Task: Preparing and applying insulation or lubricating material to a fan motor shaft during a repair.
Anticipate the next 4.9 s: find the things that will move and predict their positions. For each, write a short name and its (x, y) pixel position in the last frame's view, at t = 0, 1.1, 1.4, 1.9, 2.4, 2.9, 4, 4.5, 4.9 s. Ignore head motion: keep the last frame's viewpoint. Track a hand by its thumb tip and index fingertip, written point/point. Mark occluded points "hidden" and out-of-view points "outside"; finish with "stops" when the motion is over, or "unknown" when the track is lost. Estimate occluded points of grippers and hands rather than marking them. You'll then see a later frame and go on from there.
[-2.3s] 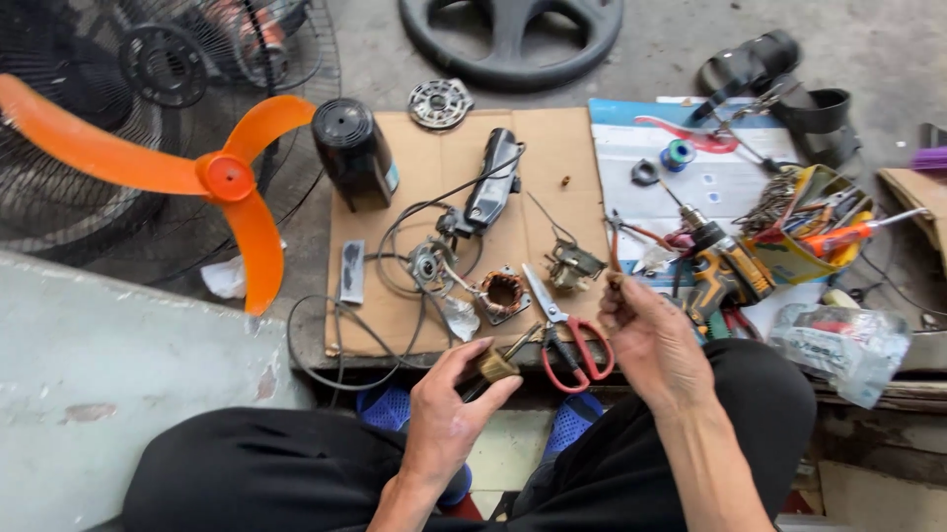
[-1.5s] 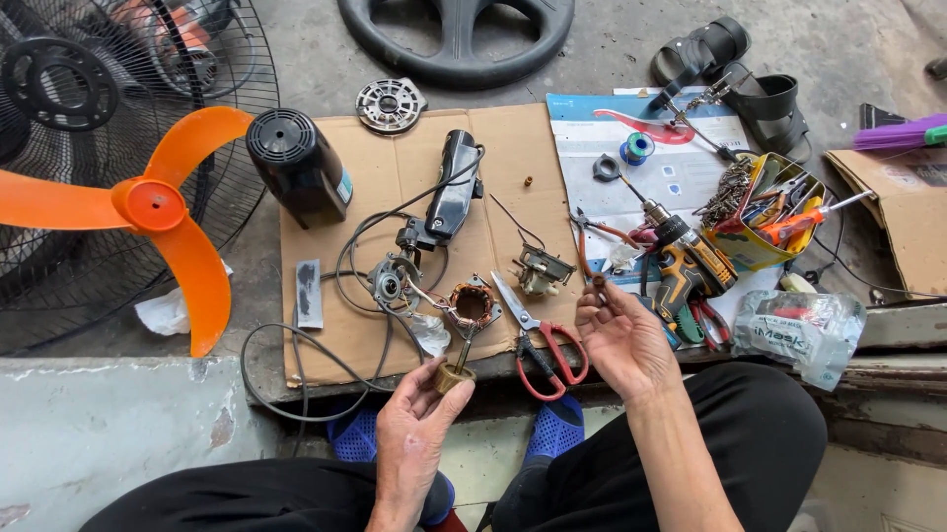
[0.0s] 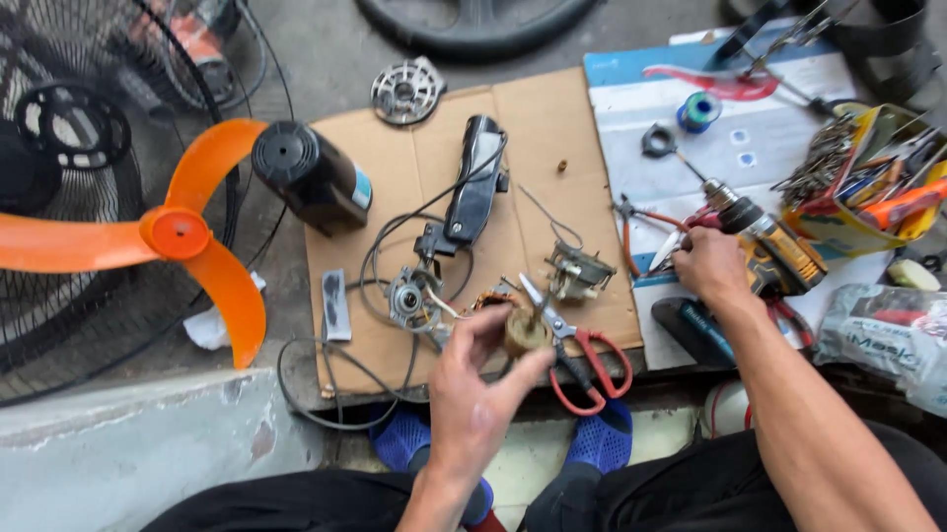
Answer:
motor rotor with steel shaft: (525, 332) (514, 166) stops
stained tissue wad: hidden (640, 290) (584, 339) (558, 376) (549, 373) (531, 382) (541, 379) (531, 378) (533, 376)
left hand: (551, 358)/(512, 311) (629, 280)/(622, 284) (587, 357)/(595, 343) (547, 399)/(549, 384) (546, 415)/(540, 381) (513, 405)/(511, 363) (540, 420)/(511, 368) (516, 420)/(503, 362) (518, 413)/(509, 362)
right hand: (684, 256)/(686, 251) (656, 312)/(655, 281) (601, 380)/(598, 342) (563, 425)/(562, 397) (562, 400)/(553, 382) (578, 391)/(557, 368) (555, 389)/(542, 383) (570, 383)/(545, 387) (570, 382)/(544, 388)

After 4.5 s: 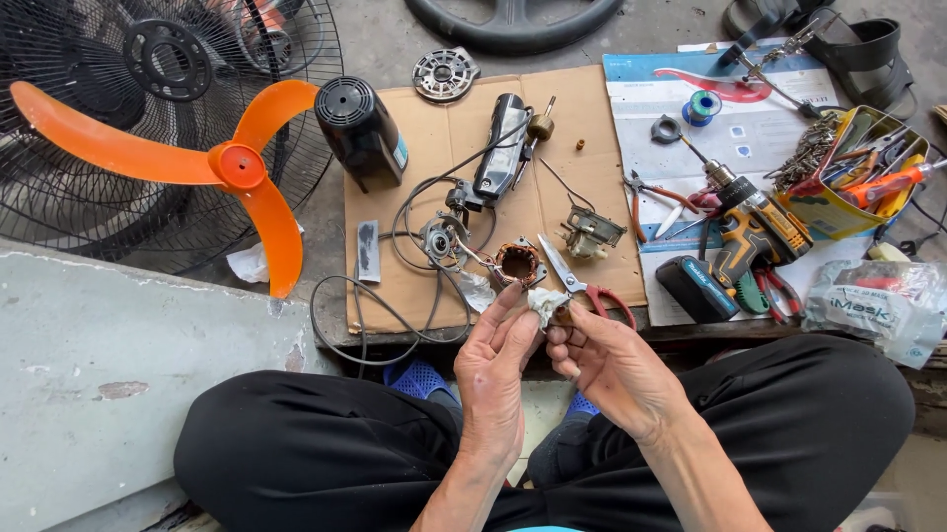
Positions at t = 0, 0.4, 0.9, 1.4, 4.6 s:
right hand: (579, 307)/(556, 313) (579, 308)/(555, 315) (577, 305)/(556, 318) (567, 319)/(560, 306) (584, 141)/(582, 138)

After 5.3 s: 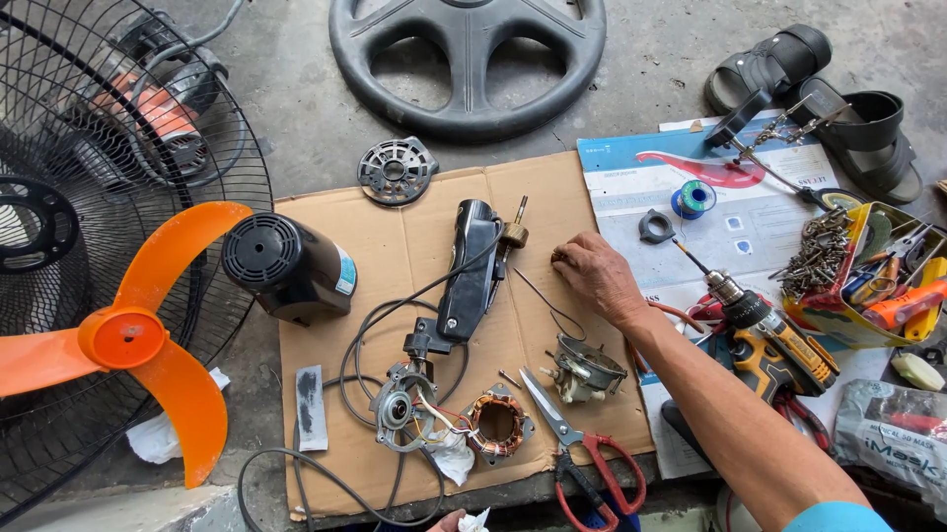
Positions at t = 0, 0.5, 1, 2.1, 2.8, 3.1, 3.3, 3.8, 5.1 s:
stained tissue wad: hidden (480, 510) outside (576, 497) (512, 474) (522, 465) (520, 457) (523, 444) (663, 297)
crumpled white tissue: (451, 455) (451, 455) (451, 455) (418, 505) outside outside outside outside (429, 454)
right hand: (553, 264)/(554, 251) (676, 241)/(675, 219) outside outside/(579, 531) (520, 496)/(511, 486) (529, 484)/(522, 482) (528, 477)/(522, 475) (530, 464)/(525, 463) (672, 328)/(672, 308)

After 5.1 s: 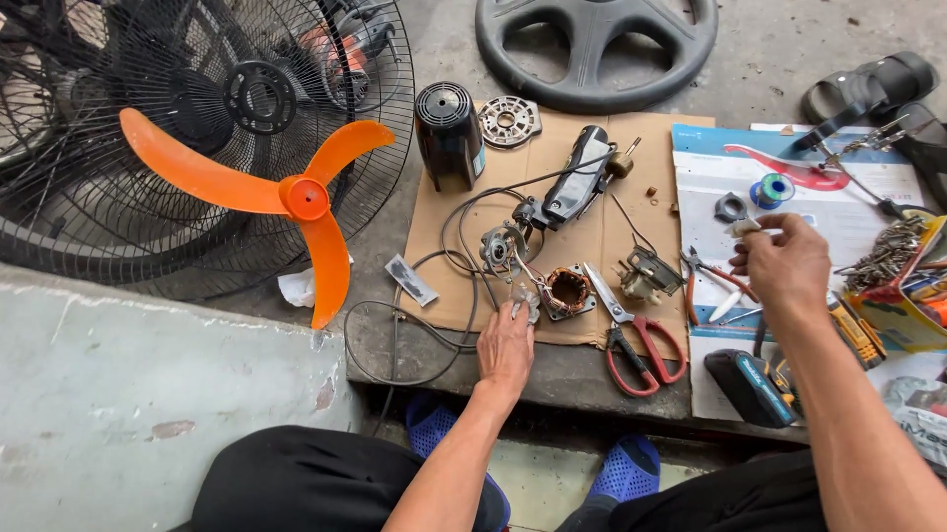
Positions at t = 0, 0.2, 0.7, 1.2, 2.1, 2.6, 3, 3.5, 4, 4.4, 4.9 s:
stained tissue wad: (744, 228) (754, 209) (712, 176) stops
crumpled white tissue: (524, 303) (506, 303) (498, 301) (448, 295) stops
copper-wound motor stator: (565, 291) (565, 291) (565, 291) (565, 291) (565, 291) (565, 291) (607, 248) (578, 270) (567, 282) stops
left hand: (528, 329)/(524, 303) (504, 326)/(502, 305) (489, 329)/(483, 298) (437, 306)/(435, 305) (499, 302)/(494, 295) (506, 287)/(510, 293) (540, 291)/(532, 290) (534, 298)/(531, 293) (527, 312)/(564, 336) (593, 323)/(582, 294) (585, 301)/(579, 294)
right hand: (748, 236)/(751, 224) (761, 232)/(773, 196) (757, 240)/(783, 184) (698, 265)/(715, 219) (692, 269)/(713, 229) (682, 273)/(695, 231) (682, 275)/(695, 238) (692, 277)/(702, 237) (699, 239)/(703, 271) (681, 275)/(693, 265) (680, 283)/(689, 264)

